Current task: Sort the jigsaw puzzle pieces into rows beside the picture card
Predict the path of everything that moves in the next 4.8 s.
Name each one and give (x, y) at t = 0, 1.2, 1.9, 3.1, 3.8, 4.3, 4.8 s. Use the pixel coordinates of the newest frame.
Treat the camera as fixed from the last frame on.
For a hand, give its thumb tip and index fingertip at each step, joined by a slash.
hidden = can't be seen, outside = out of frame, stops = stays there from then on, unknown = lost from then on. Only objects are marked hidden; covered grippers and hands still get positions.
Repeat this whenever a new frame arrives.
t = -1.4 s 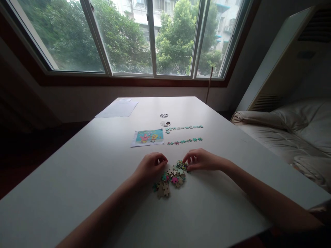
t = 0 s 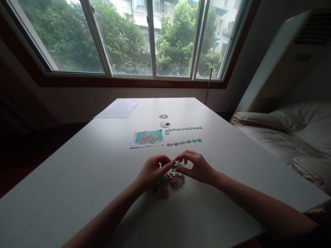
multicolored jigsaw piece: (174, 165) (178, 148) (171, 133) stops
teal jigsaw edge piece: hidden hidden hidden (170, 171) (173, 160) (172, 158) (175, 165)
left hand: (173, 164)/(173, 168) (165, 160)/(165, 164) (165, 162)/(164, 166) (170, 170)/(172, 172) (173, 160)/(171, 162) (175, 162)/(171, 164) (174, 165)/(172, 168)
right hand: (177, 171)/(176, 163) (181, 152)/(180, 146) (171, 134)/(172, 132) (182, 160)/(180, 160) (175, 165)/(178, 163) (178, 160)/(178, 161) (179, 164)/(179, 166)

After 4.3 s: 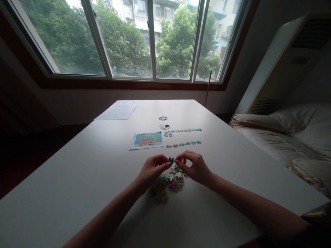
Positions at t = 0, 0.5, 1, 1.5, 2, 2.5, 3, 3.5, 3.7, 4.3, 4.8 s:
teal jigsaw edge piece: (171, 161) (174, 167) (172, 161) (173, 162) (183, 148) (183, 147) (177, 136) (174, 134) stops
left hand: (174, 164)/(170, 167) (173, 168)/(171, 170) (171, 162)/(169, 166) (172, 163)/(171, 167) (165, 170)/(168, 172) (169, 180)/(168, 177) (166, 179)/(166, 176) (166, 177)/(164, 177) (165, 174)/(165, 176) (167, 180)/(166, 175) (167, 174)/(168, 173)
right hand: (177, 163)/(177, 163) (178, 166)/(178, 168) (177, 168)/(175, 158) (176, 167)/(176, 160) (187, 153)/(185, 148) (187, 152)/(185, 147) (180, 137)/(180, 136) (176, 135)/(176, 134) (178, 136)/(177, 134) (183, 161)/(180, 161) (178, 170)/(175, 171)

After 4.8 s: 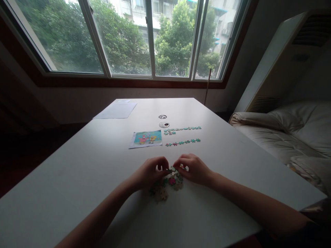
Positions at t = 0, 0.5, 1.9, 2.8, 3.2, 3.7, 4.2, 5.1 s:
green patterned jigsaw piece: (171, 170) (172, 166) (184, 145) (203, 140) stops
left hand: (167, 172)/(167, 171) (171, 164)/(170, 164) (164, 169)/(165, 167) (166, 167)/(166, 166) (167, 168)/(168, 167) (168, 169)/(169, 166) (160, 169)/(162, 168) (168, 169)/(171, 165)
right hand: (178, 168)/(175, 168) (176, 167)/(176, 165) (190, 148)/(188, 147) (206, 139)/(206, 140) (205, 140)/(203, 139) (201, 139)/(199, 139) (179, 162)/(177, 162) (178, 164)/(175, 164)

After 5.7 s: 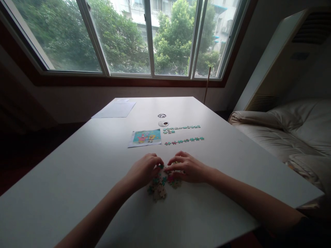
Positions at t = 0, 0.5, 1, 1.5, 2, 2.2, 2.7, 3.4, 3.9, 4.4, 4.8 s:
dark teal jigsaw edge piece: (161, 167) (157, 171) (158, 167) (166, 161) (171, 159) (171, 159) (178, 146) (180, 130) stops
pale green jigsaw piece: hidden hidden hidden hidden hidden hidden hidden hidden (166, 171) (167, 165) (167, 162)
left hand: (160, 168)/(164, 168) (154, 170)/(156, 171) (155, 168)/(160, 165) (166, 158)/(166, 158) (168, 160)/(168, 162) (169, 160)/(169, 162) (166, 172)/(171, 167) (165, 173)/(168, 169) (166, 174)/(167, 170) (167, 166)/(165, 169) (165, 163)/(164, 166)
right hand: (173, 176)/(167, 172) (173, 177)/(168, 174) (174, 175)/(169, 172) (175, 164)/(173, 163) (176, 160)/(176, 158) (177, 160)/(176, 159) (184, 148)/(183, 147) (183, 131)/(183, 132) (180, 131)/(181, 131) (180, 136)/(179, 137) (172, 161)/(171, 160)

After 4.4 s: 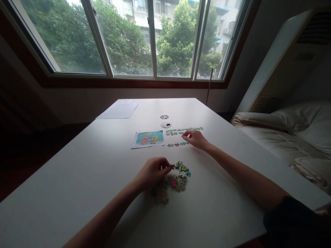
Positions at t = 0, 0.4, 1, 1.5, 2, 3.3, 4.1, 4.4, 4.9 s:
pale green jigsaw piece: (172, 167) (172, 164) (174, 159) (173, 157) (174, 158) (183, 144) (188, 133) stops
left hand: (171, 168)/(170, 171) (170, 165)/(168, 168) (172, 162)/(173, 165) (171, 158)/(169, 162) (173, 159)/(171, 163) (171, 174)/(172, 175) (165, 168)/(168, 169) stops
right hand: (184, 138)/(183, 138) (176, 163)/(176, 162) (179, 159)/(177, 159) (179, 160)/(177, 157) (179, 158)/(177, 157) (188, 146)/(186, 144) (190, 132)/(189, 132) stops

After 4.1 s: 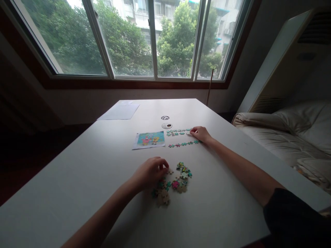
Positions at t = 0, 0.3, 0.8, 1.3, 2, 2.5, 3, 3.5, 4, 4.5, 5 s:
turquoise jigsaw piece: (170, 172) (170, 171) (170, 171) (171, 168) (175, 166) (181, 153) (188, 145) (188, 146) (207, 134) (213, 141) (212, 141)
left hand: (166, 169)/(169, 170) (166, 169)/(168, 170) (166, 172)/(169, 171) (166, 171)/(167, 171) (171, 169)/(172, 170) (170, 166)/(172, 163) (172, 172)/(176, 171) (172, 172)/(175, 167) (171, 172)/(175, 170) stops
right hand: (191, 133)/(190, 133) (189, 133)/(188, 133) (190, 132)/(189, 133) (181, 155)/(179, 156) (179, 167)/(178, 167) (187, 155)/(185, 154) (195, 147)/(192, 146) (194, 148)/(192, 147) (211, 136)/(210, 135) (216, 140)/(215, 140) (214, 141)/(213, 140)

